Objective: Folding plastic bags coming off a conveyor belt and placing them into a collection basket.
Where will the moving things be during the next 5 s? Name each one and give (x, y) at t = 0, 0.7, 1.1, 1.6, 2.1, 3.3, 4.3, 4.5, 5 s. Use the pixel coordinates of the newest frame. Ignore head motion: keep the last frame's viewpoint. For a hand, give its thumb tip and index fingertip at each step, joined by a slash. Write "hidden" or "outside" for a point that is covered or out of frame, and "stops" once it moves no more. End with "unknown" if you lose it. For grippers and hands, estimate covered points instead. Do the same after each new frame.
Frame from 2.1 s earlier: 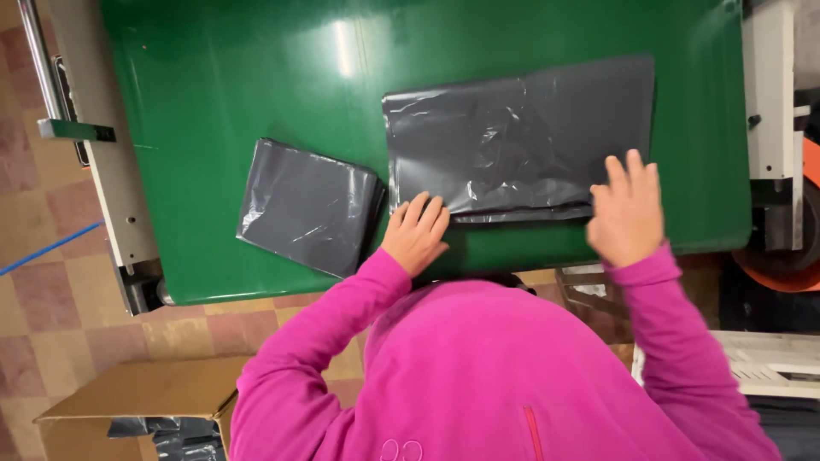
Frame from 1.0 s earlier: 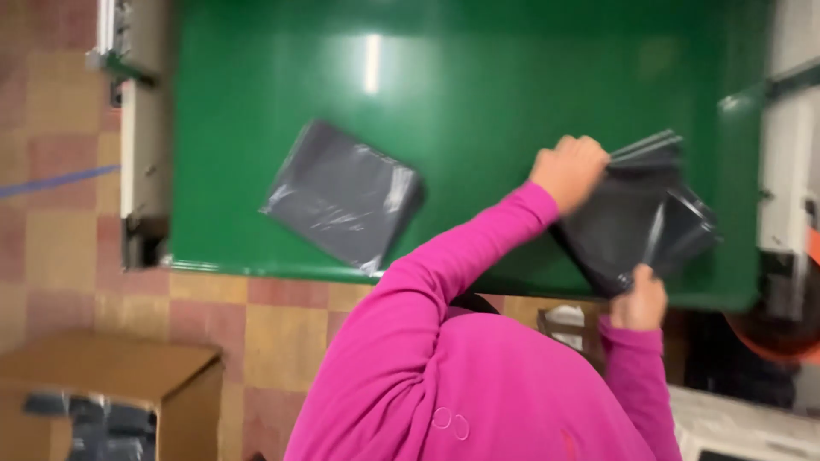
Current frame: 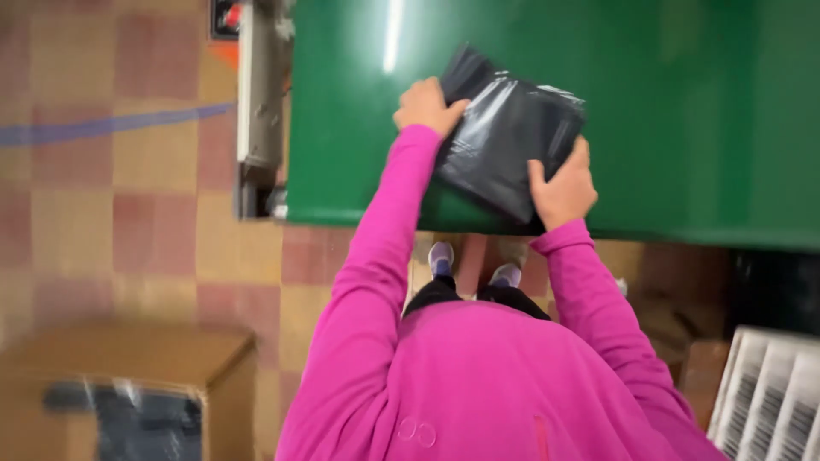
dark gray plastic bag: (466, 77) (811, 399) hidden hidden hidden hidden hidden hidden hidden
dark gray plastic bag: (512, 143) outside outside outside outside hidden hidden hidden hidden
dark gray plastic bag: hidden hidden hidden hidden hidden (392, 108) (394, 41) (388, 48) (412, 88)
dark gray plastic bag: hidden hidden hidden hidden hidden (689, 123) (663, 89) stops
left hand: (463, 103)/(433, 85) outside outside outside outside (363, 244)/(374, 237) (296, 65)/(262, 52) (269, 135)/(259, 142) (291, 118)/(268, 127)
right hand: (532, 161)/(583, 135) (778, 455)/(802, 438) outside outside outside (650, 274)/(630, 253) (480, 129)/(489, 114) (483, 142)/(495, 123) (508, 67)/(526, 30)

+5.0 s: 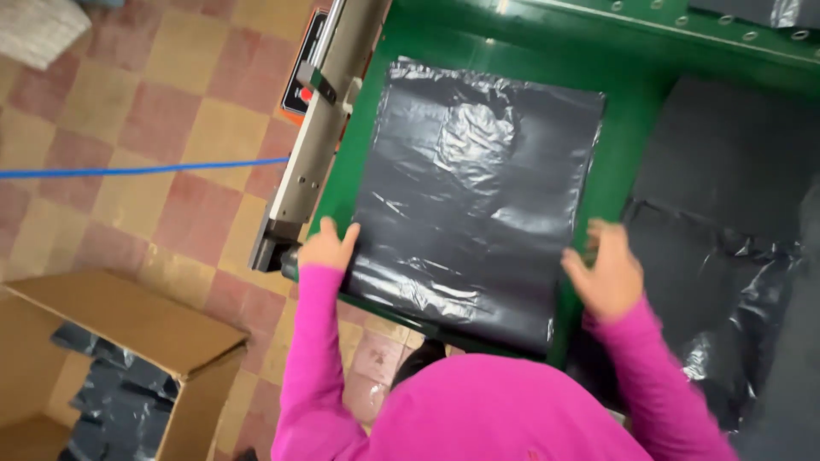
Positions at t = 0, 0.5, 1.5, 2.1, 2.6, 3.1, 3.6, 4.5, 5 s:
dark gray plastic bag: (471, 205) (464, 209) (476, 294) (484, 304) (488, 287) (556, 190) stops
dark gray plastic bag: (717, 256) (717, 256) (717, 256) (717, 256) (717, 256) (707, 197) (708, 193) (677, 185) (702, 173)
left hand: (357, 231)/(335, 233) (448, 205)/(445, 196) (375, 332)/(383, 319) (446, 291)/(444, 294) (453, 259)/(439, 241) (662, 163)/(661, 131) (720, 184)/(730, 182) (655, 43)/(648, 28) (684, 88)/(689, 114)
right hand: (567, 253)/(592, 226) (553, 129)/(567, 108) (525, 362)/(520, 352) (466, 369)/(462, 359) (581, 368)/(571, 354) outside (809, 206)/(819, 159) outside outside

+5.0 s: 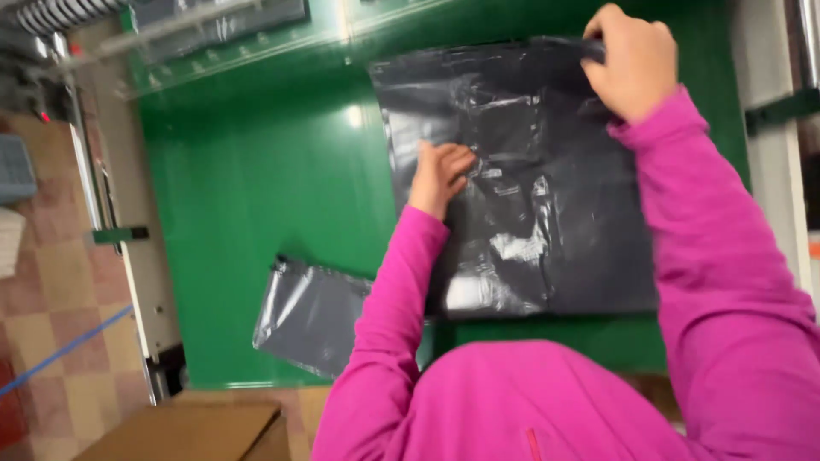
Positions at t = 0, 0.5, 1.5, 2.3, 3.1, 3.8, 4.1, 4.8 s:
dark gray plastic bag: (318, 318) (318, 318) (318, 318) (295, 306) (352, 379) (411, 454) hidden hidden
dark gray plastic bag: (532, 179) (545, 239) (601, 268) (403, 313) (374, 295) outside outside outside
left hand: (426, 140)/(463, 147) (425, 217)/(423, 197) (543, 243)/(526, 232) (294, 357)/(289, 348) (344, 307)/(299, 276) outside outside outside
right hand: (594, 68)/(596, 53) (627, 319)/(617, 307) (626, 337)/(614, 331) (455, 359)/(484, 339) (346, 376)/(357, 335) outside/(491, 451) outside outside

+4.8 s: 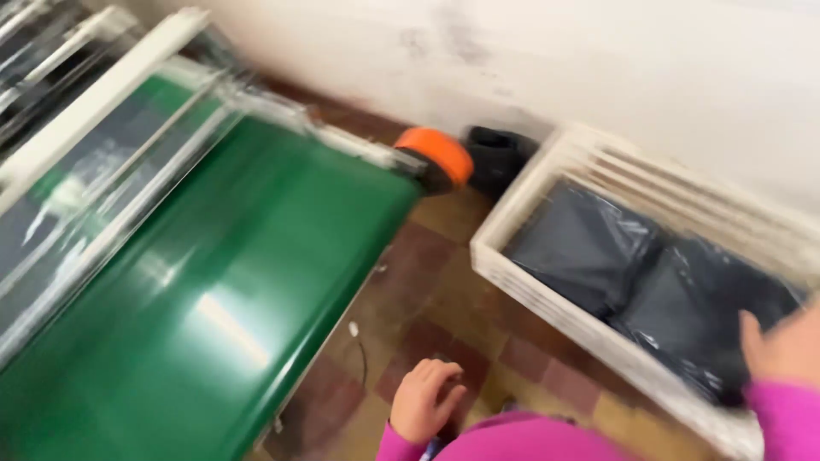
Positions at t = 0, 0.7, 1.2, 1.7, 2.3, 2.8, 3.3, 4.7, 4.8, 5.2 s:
dark gray plastic bag: hidden outside outside outside (114, 415) (114, 418) (110, 437) (192, 457) (194, 456) (235, 449)
dark gray plastic bag: hidden outside outside (189, 313) (359, 260) stops
left hand: (460, 392)/(458, 377) outside outside outside (10, 451)/outside outside outside outside outside outside
right hand: (735, 323)/(785, 326) (361, 325)/(365, 321) (383, 321)/(376, 327) (332, 210)/(324, 218) (199, 362)/(209, 351) (226, 388)/(232, 381) (128, 363)/(124, 340) (256, 432)/(238, 436) outside outside

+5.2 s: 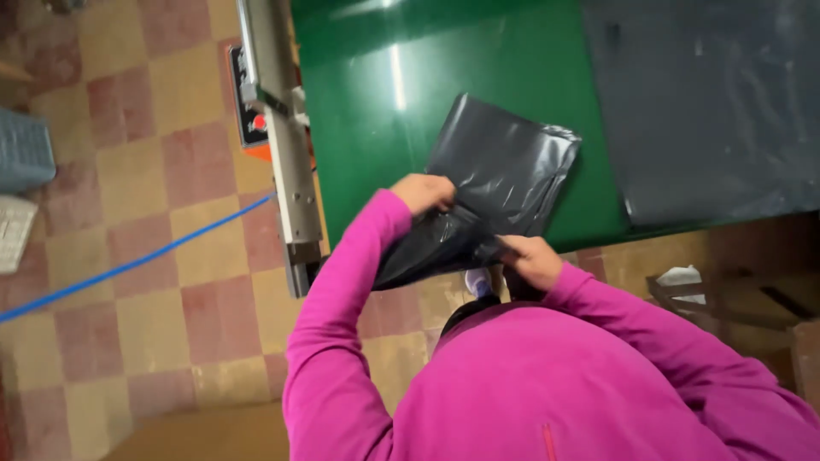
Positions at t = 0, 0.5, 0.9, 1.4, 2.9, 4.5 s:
dark gray plastic bag: (484, 190) (480, 170) (487, 142) stops
dark gray plastic bag: (711, 102) (711, 102) (686, 85) (687, 61) (693, 111) outside
left hand: (449, 189)/(452, 199) (439, 155)/(416, 146) (625, 31)/outside outside (666, 115)/(639, 77) outside/(811, 105)
right hand: (501, 255)/(490, 243) (588, 201)/(573, 199) outside outside outside outside/(817, 169)

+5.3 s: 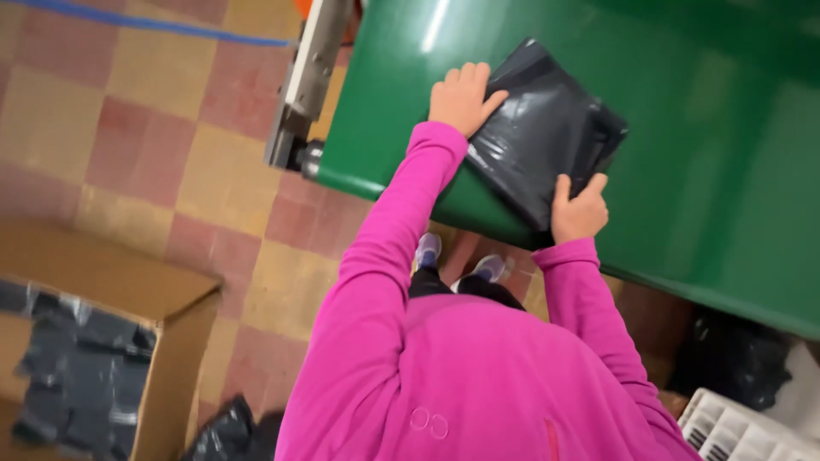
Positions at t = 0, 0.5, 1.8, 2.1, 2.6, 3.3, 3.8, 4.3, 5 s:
dark gray plastic bag: (543, 166) (593, 198) hidden hidden hidden hidden hidden hidden hidden
dark gray plastic bag: (545, 134) (619, 199) outside outside hidden hidden hidden hidden hidden
dark gray plastic bag: hidden hidden hidden hidden hidden (404, 44) (433, 100) (443, 32) (443, 23)
dark gray plastic bag: hidden hidden hidden hidden hidden (688, 102) (704, 162) (767, 75) (713, 121)
left hand: (503, 92)/(479, 77) (568, 178)/(605, 159) outside/(783, 451) outside (444, 268)/(446, 270) (393, 242)/(399, 239) (353, 256)/(358, 256) outside (307, 96)/(296, 96)
right hand: (567, 174)/(598, 173) (618, 214)/(690, 168) (795, 450)/outside (812, 457)/outside (613, 318)/(609, 298) (627, 316)/(604, 291) (680, 332)/(663, 312) outside (516, 155)/(536, 138)

